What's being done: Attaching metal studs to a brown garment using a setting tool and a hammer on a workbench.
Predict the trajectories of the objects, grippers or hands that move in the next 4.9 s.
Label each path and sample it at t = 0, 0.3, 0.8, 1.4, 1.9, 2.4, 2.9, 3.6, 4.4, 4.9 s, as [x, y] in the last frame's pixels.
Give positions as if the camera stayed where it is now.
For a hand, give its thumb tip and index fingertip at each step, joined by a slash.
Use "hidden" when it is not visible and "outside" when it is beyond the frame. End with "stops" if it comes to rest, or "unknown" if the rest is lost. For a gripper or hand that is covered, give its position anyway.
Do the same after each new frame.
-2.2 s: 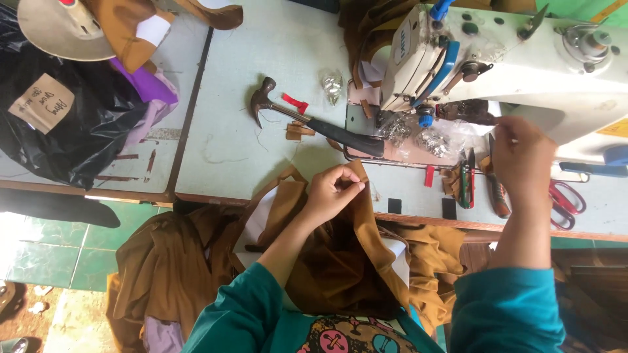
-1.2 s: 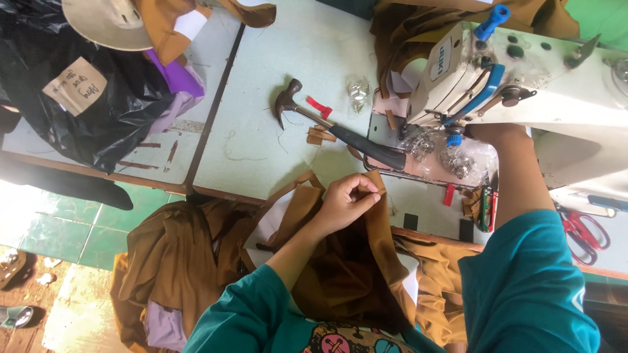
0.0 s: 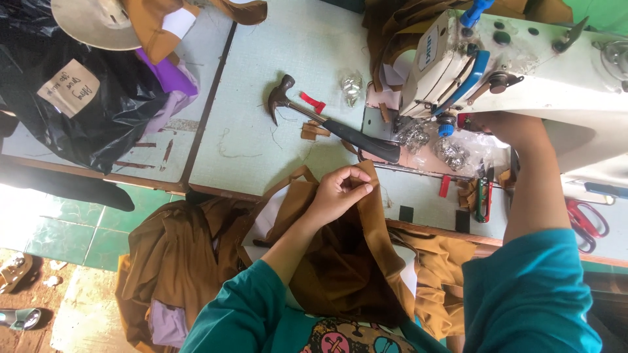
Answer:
orange-handled pliers: [511, 186] [511, 186] [511, 186] [511, 186] [511, 186] [511, 186] [511, 186] [521, 188] [400, 259] [380, 250]
small metal stud: hidden hidden [392, 174] [372, 203] [365, 203] [368, 209] [367, 208] [363, 197] [363, 191] [360, 192]
brown garment: [343, 255] [342, 251] [339, 255] [331, 273] [336, 276] [338, 277] [339, 275] [340, 270] [339, 265] [333, 265]
left hand: [371, 186]/[369, 181] [368, 186]/[371, 177] [367, 189]/[366, 173] [354, 209]/[358, 191] [358, 210]/[362, 195] [360, 211]/[367, 201] [361, 211]/[366, 202] [362, 203]/[364, 191] [362, 197]/[362, 185] [358, 198]/[361, 185]
right hand: [479, 119]/[491, 111] [495, 131]/[495, 135] [399, 178]/[394, 175] [379, 207]/[376, 201] [370, 206]/[370, 204] [373, 208]/[375, 206] [369, 210]/[372, 206] [506, 198]/[524, 200] [414, 274]/[396, 277] [397, 261]/[379, 272]

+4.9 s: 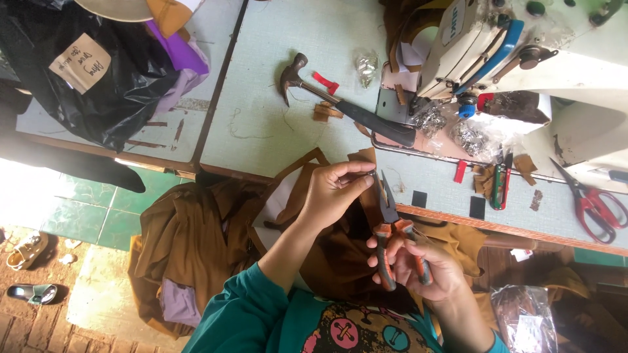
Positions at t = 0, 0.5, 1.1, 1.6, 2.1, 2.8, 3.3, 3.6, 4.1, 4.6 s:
orange-handled pliers: [394, 231] [386, 227] [392, 232] [419, 214] [404, 216] [393, 216] [400, 210] [553, 202] [550, 177] [549, 177]
small metal stud: [373, 174] [370, 171] [373, 172] [377, 173] [376, 174] [377, 175] [378, 175] [355, 166] [374, 169] [295, 155]
left hand: [371, 180]/[374, 167] [367, 177]/[370, 167] [371, 177]/[373, 162] [376, 180]/[376, 162] [374, 179]/[378, 165] [377, 181]/[379, 168] [377, 182]/[378, 170] [351, 167]/[352, 162] [372, 171]/[371, 169] [300, 159]/[291, 154]
right hand: [409, 245]/[389, 256] [392, 235]/[385, 251] [393, 248]/[375, 246] [411, 227]/[426, 220] [397, 225]/[413, 227] [383, 232]/[388, 242] [385, 235]/[394, 233] [536, 214]/[543, 208] [534, 187]/[548, 189] [350, 217]/[352, 215]

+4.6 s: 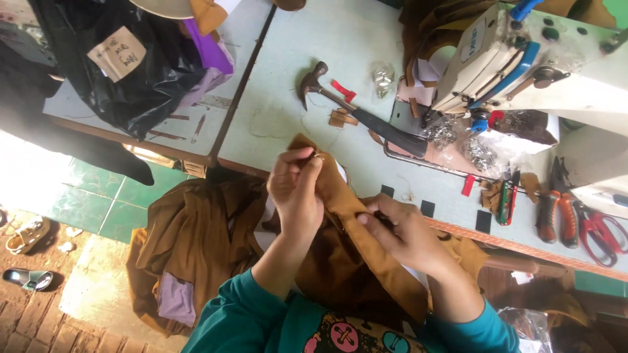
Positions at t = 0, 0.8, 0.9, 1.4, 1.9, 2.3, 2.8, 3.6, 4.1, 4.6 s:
claw hammer with black grip: [356, 113] [356, 113] [356, 113] [356, 113] [354, 111] [385, 117] [428, 187] [424, 190] [421, 190] [418, 190]
small metal stud: [317, 155] [407, 171] [407, 171] hidden hidden hidden [380, 170] [380, 170] hidden hidden
brown garment: [348, 255] [375, 248] [378, 247] [376, 242] [362, 240] [364, 243] [369, 252] stops
left hand: [322, 159]/[313, 154] [406, 175]/[405, 165] [406, 176]/[405, 169] [378, 168]/[376, 166] [385, 180]/[381, 169] [387, 202]/[382, 171] [389, 217]/[384, 176] stops
right hand: [363, 219]/[366, 218] [416, 160]/[407, 157] [409, 161]/[398, 158] [399, 182]/[401, 173] [358, 121]/[361, 110] [393, 141]/[393, 124] [436, 208]/[437, 185] [430, 212]/[431, 182] [427, 212]/[428, 182] [428, 211]/[425, 190]

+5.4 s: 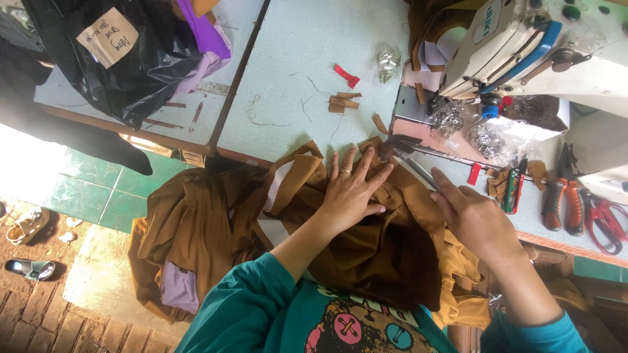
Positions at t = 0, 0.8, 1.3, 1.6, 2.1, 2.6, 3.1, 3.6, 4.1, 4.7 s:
claw hammer with black grip: [428, 179] [384, 133] stops
small metal stud: hidden hidden hidden [401, 157] [402, 175] [408, 180] [409, 181] [417, 184] [417, 179] [413, 180]
brown garment: [368, 240] [370, 241] [368, 238] [372, 238] [374, 236] [374, 236] [374, 235] [378, 237] stops
left hand: [384, 209]/[392, 164] [377, 213]/[386, 170] [352, 166]/[371, 150] [390, 150]/[395, 136] [404, 166]/[399, 162] [409, 186]/[404, 167] [413, 169]/[405, 180] [416, 164]/[405, 181] [418, 162]/[402, 184] [419, 155]/[413, 173]
right hand: [435, 201]/[436, 171] [387, 146]/[385, 136] [362, 187]/[376, 155] [410, 167]/[404, 166] [412, 173]/[407, 176] [422, 169]/[419, 176] [420, 166]/[419, 174] [428, 170]/[426, 174] [412, 186]/[421, 174] [413, 184]/[414, 176]

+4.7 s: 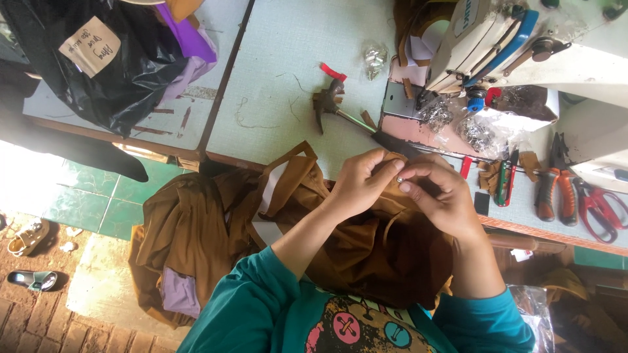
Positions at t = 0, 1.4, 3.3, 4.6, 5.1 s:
brown garment: [371, 239] [371, 242] [305, 240] hidden hidden
right hand: [400, 183]/[401, 175] [405, 184]/[406, 172] [369, 248]/[368, 249] outside outside

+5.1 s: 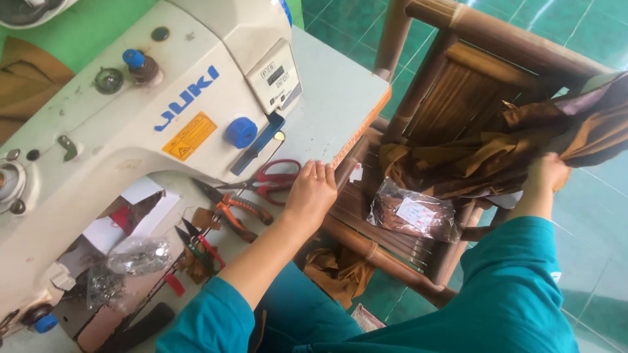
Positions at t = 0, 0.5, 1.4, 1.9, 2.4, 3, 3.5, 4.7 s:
brown garment: [540, 137] [522, 171] outside outside outside outside hidden outside
left hand: [320, 193]/[329, 166] [348, 219]/[342, 167] outside unknown
right hand: [551, 152]/[544, 161] outside outside outside outside outside outside [195, 320]/[207, 315]

